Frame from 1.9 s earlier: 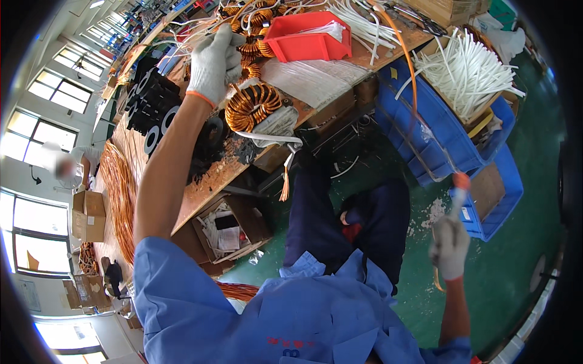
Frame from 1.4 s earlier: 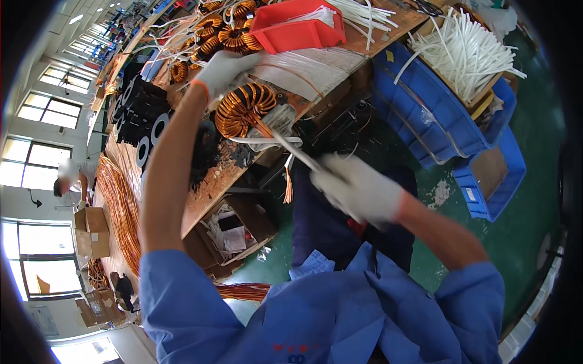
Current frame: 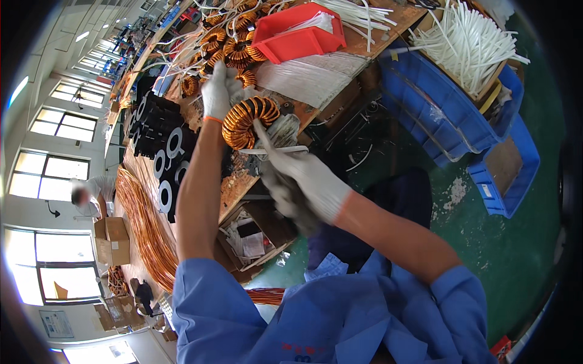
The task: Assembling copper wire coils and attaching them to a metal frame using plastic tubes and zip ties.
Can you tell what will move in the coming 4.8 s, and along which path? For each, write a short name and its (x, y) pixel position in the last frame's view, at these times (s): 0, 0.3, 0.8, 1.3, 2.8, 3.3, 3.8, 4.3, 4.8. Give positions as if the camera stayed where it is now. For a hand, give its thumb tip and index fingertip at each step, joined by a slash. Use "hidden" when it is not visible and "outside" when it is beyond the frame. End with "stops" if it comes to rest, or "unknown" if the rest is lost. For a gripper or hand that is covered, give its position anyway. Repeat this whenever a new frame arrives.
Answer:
hook tool with orange roller tip: (277, 168) (353, 224) (433, 315) (464, 200) (496, 230) (283, 169) (430, 296) (468, 199) (319, 202)
long copper wire strand: hidden (289, 172) (342, 217) (428, 67) (435, 102) (306, 91) (341, 210) (417, 112) (268, 147)
left hand: (223, 60)/(239, 74) (266, 71)/(253, 87) (242, 52)/(213, 60) (240, 29)/(252, 45) (286, 59)/(280, 68) (235, 69)/(241, 84) (275, 43)/(256, 45) (298, 46)/(290, 58) (250, 69)/(249, 84)
right hand: (270, 156)/(268, 176) (359, 241)/(366, 240) (433, 318)/(434, 319) (460, 216)/(456, 207) (481, 224)/(481, 221) (283, 176)/(293, 196) (433, 301)/(436, 300) (463, 217)/(456, 215) (319, 217)/(328, 233)

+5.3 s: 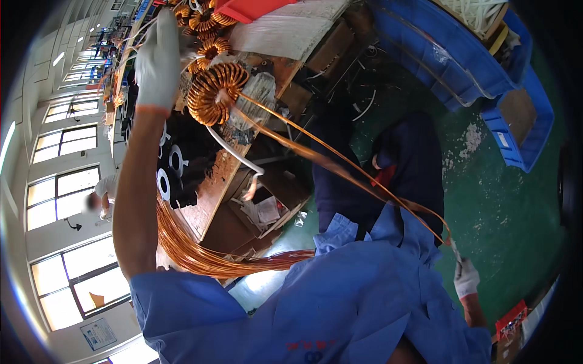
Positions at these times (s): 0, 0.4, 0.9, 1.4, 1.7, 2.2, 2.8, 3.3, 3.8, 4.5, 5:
toroidal copper coil on black base: (217, 93) (217, 93) (217, 93) (217, 93) (217, 93) (206, 118) (207, 116) (212, 108) (213, 109) (196, 94) (207, 100)
hook tool with orange roller tip: (456, 255) (502, 172) (262, 145) (463, 235) (507, 153) (325, 93) (302, 103) (333, 113) (347, 49) (340, 115) (341, 120)
long copper wire strand: (346, 166) (411, 64) (388, 129) (374, 161) (351, 107) (280, 48) (305, 42) (294, 38) (294, 44) (271, 13) (274, 48)
metal vise handle: hidden (284, 133) (284, 133) (284, 133) (284, 133) (284, 133) (284, 133) (284, 133) (297, 96) (299, 117) (302, 118)
left hand: (190, 20)/(193, 21) (313, 35)/(304, 37) (212, 48)/(219, 61) (249, 21)/(235, 14) (269, 83)/(238, 69) (271, 67)/(242, 72) (272, 65)/(242, 67) (261, 60)/(241, 64) (258, 65)/(244, 69) (213, 89)/(207, 77) (221, 101)/(217, 92)
right hand: (460, 264)/(463, 263) (495, 199)/(492, 193) (260, 142)/(272, 171) (469, 243)/(472, 245) (493, 174)/(492, 168) (303, 135)/(308, 148) (292, 134)/(299, 141) (324, 103)/(309, 117) (321, 50)/(313, 66) (322, 109)/(313, 109) (320, 129)/(319, 128)

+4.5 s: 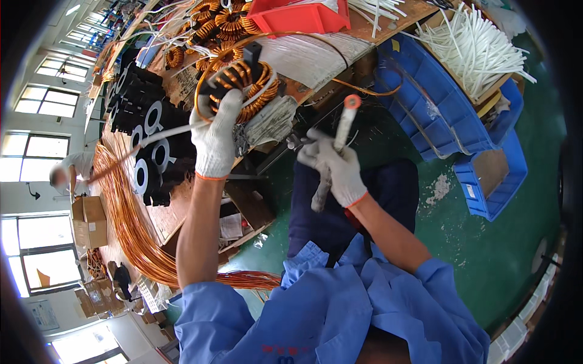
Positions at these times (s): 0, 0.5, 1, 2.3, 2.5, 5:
toroidal copper coil on black base: (240, 89) (242, 97) (243, 93) (237, 101) (249, 94) (242, 99)
hook tool with orange roller tip: (337, 147) (337, 153) (331, 134) (371, 144) (312, 98) (407, 274)
long copper wire strand: (314, 38) (301, 70) (304, 59) (286, 54) (278, 37) (337, 187)
metal vise handle: (305, 141) (306, 143) (304, 137) (316, 131) (307, 153) (303, 145)
left hand: (236, 91)/(230, 77) (234, 105)/(230, 96) (238, 105)/(237, 94) (216, 111)/(209, 95) (211, 88)/(228, 84) unknown
right hand: (323, 138)/(313, 137) (316, 157)/(314, 156) (316, 134)/(312, 128) (343, 133)/(339, 142) (312, 109)/(310, 114) (417, 299)/(417, 277)

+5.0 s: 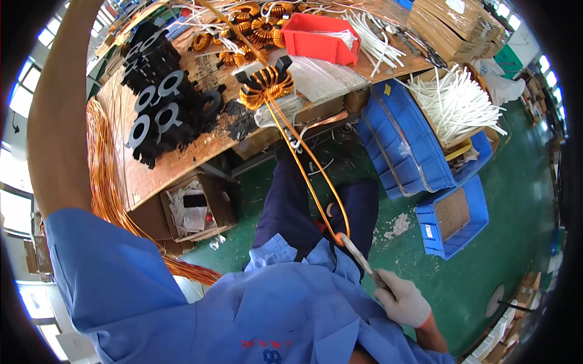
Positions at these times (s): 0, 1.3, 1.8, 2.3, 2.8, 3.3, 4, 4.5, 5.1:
hook tool with orange roller tip: (368, 268) (349, 166) (378, 266) (384, 307) (347, 187) (356, 277) (380, 265) (274, 113) (376, 280)
long copper wire strand: (314, 182) (283, 112) (301, 173) hidden (283, 124) (372, 83) (337, 172) outside (358, 201)
right hand: (377, 293)/(377, 272) (356, 189)/(354, 179) (395, 286)/(382, 279) (400, 298)/(376, 302) (361, 197)/(350, 206) (370, 274)/(351, 270) (398, 279)/(377, 279) (278, 120)/(269, 131) (393, 277)/(376, 284)

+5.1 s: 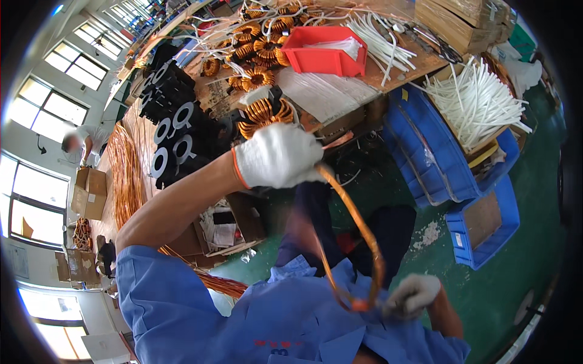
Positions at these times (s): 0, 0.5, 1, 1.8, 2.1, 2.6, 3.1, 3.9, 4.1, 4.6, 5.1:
hook tool with orange roller tip: (384, 307) (273, 147) (343, 181) (423, 269) (421, 276) (432, 285) (414, 309) (452, 285) (444, 280) (299, 183) (403, 161)
long copper wire strand: (364, 232) (361, 58) (287, 166) (359, 224) (363, 252) (361, 233) (332, 209) (377, 231) (369, 222) (373, 217) (341, 212)
left hand: (322, 172)/(304, 150) (253, 53)/(255, 74) (249, 47)/(248, 66) (316, 195)/(339, 178) (346, 245)/(359, 236) (394, 283)/(404, 277) (405, 304)/(407, 297) (314, 170)/(326, 164) (297, 153)/(306, 148) (301, 165)/(306, 153) (291, 168)/(302, 159)
right hand: (401, 306)/(384, 310) (281, 142)/(269, 153) (329, 192)/(326, 191) (404, 281)/(404, 281) (403, 292)/(405, 289) (414, 294)/(412, 294) (409, 310)/(419, 304) (437, 289)/(434, 297) (432, 285)/(429, 291) (314, 192)/(318, 170) (392, 165)/(382, 171)

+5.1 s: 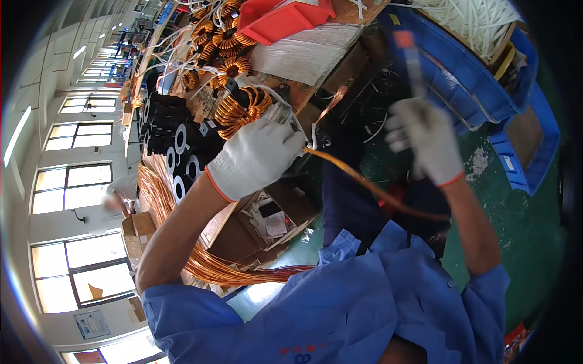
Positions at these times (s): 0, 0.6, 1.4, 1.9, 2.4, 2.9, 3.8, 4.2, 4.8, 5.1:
hook tool with orange roller tip: (417, 96) (354, 189) (314, 170) (306, 74) hidden hidden hidden hidden hidden hidden
long copper wire strand: (364, 180) (229, 82) (265, 129) (273, 134) (297, 156) (344, 150) (359, 171) (351, 165) (349, 162) (344, 163)
left hand: (291, 152)/(298, 137) (226, 11)/(239, 25) (198, 83)/(199, 71) (281, 154)/(273, 147) (336, 207)/(322, 175) (413, 249)/(390, 199) (420, 226)/(438, 210) (427, 230)/(432, 216) (418, 220)/(430, 211) (409, 215)/(421, 205)
right hand: (405, 106)/(398, 115) (357, 206)/(358, 206) (319, 185)/(321, 201) (281, 63)/(295, 76) (221, 44)/(241, 41) (397, 182)/(391, 200) (447, 238)/(449, 234) (451, 229)/(449, 226) (440, 233)/(441, 231) (443, 225)/(445, 221)

